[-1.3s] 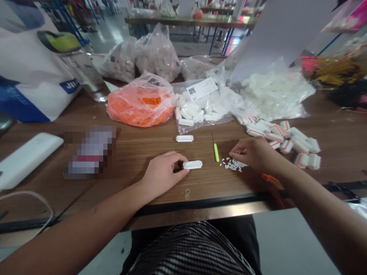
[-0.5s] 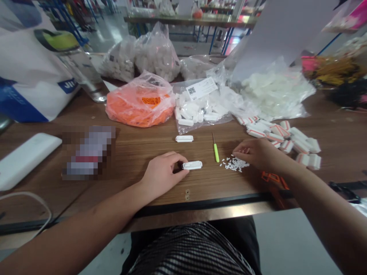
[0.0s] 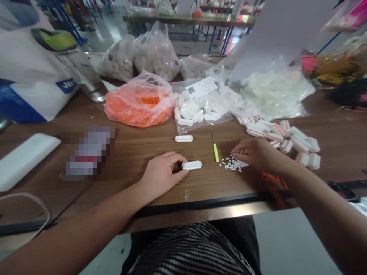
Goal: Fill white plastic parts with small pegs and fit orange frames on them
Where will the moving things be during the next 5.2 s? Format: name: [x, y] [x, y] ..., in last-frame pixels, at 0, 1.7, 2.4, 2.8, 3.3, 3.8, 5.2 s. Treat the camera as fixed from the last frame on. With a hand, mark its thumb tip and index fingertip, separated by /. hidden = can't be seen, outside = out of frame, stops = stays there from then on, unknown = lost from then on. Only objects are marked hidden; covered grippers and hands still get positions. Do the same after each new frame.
right hand: [234, 155]/[234, 158] [230, 154]/[236, 163] [198, 161]/[199, 167] [196, 161]/[197, 165] [193, 163]/[193, 167] [196, 167]/[197, 169] [196, 169]/[197, 173]

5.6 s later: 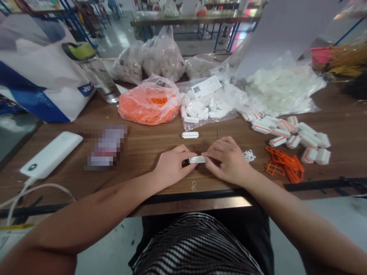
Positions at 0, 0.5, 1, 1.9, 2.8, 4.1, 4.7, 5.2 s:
right hand: [206, 156]/[203, 159] [240, 149]/[240, 152] [235, 142]/[236, 148] [234, 142]/[233, 145] [201, 156]/[203, 160] [232, 143]/[235, 149] [236, 145]/[240, 151] [236, 146]/[239, 152]

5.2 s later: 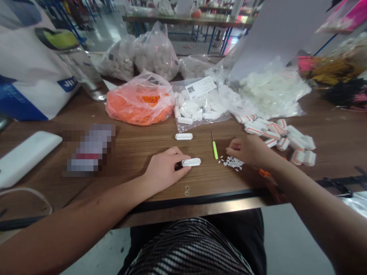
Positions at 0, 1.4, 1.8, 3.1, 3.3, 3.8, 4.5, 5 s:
right hand: [230, 149]/[233, 155] [214, 154]/[215, 159] [193, 161]/[194, 164] unknown

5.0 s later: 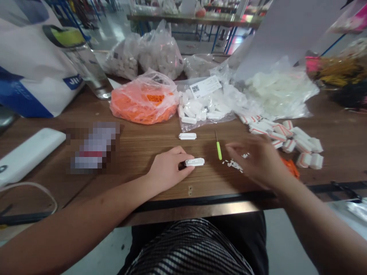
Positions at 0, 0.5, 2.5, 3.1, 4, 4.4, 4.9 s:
right hand: [230, 150]/[229, 156] [251, 153]/[246, 155] [235, 152]/[234, 156] [249, 154]/[250, 158] [233, 148]/[233, 154] [231, 145]/[234, 150] [232, 146]/[230, 148]

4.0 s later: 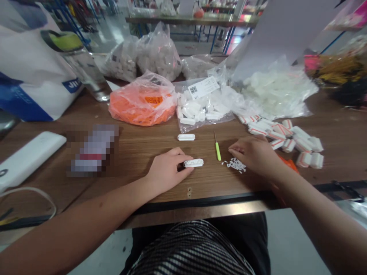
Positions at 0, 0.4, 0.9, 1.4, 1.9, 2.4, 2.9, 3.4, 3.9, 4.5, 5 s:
right hand: [232, 149]/[232, 154] [231, 145]/[234, 150] [231, 147]/[229, 149] [232, 147]/[233, 150] [200, 159]/[201, 163] [201, 161]/[198, 164] [200, 166]/[201, 169] [234, 158]/[234, 163] [228, 157]/[233, 164] [223, 158]/[225, 163] [203, 159]/[204, 163]

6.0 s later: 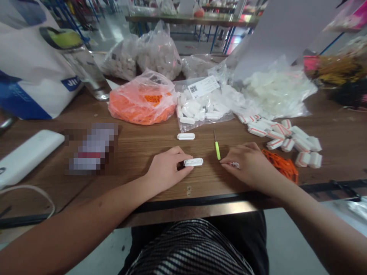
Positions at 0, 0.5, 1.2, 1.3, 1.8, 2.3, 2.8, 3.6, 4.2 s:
right hand: [224, 162]/[223, 167] [225, 158]/[224, 161] [226, 160]/[227, 165] [226, 160]/[228, 165] [203, 160]/[204, 165] [199, 162]/[201, 167] [231, 159]/[231, 165] [229, 162]/[231, 167] [201, 159]/[203, 164]

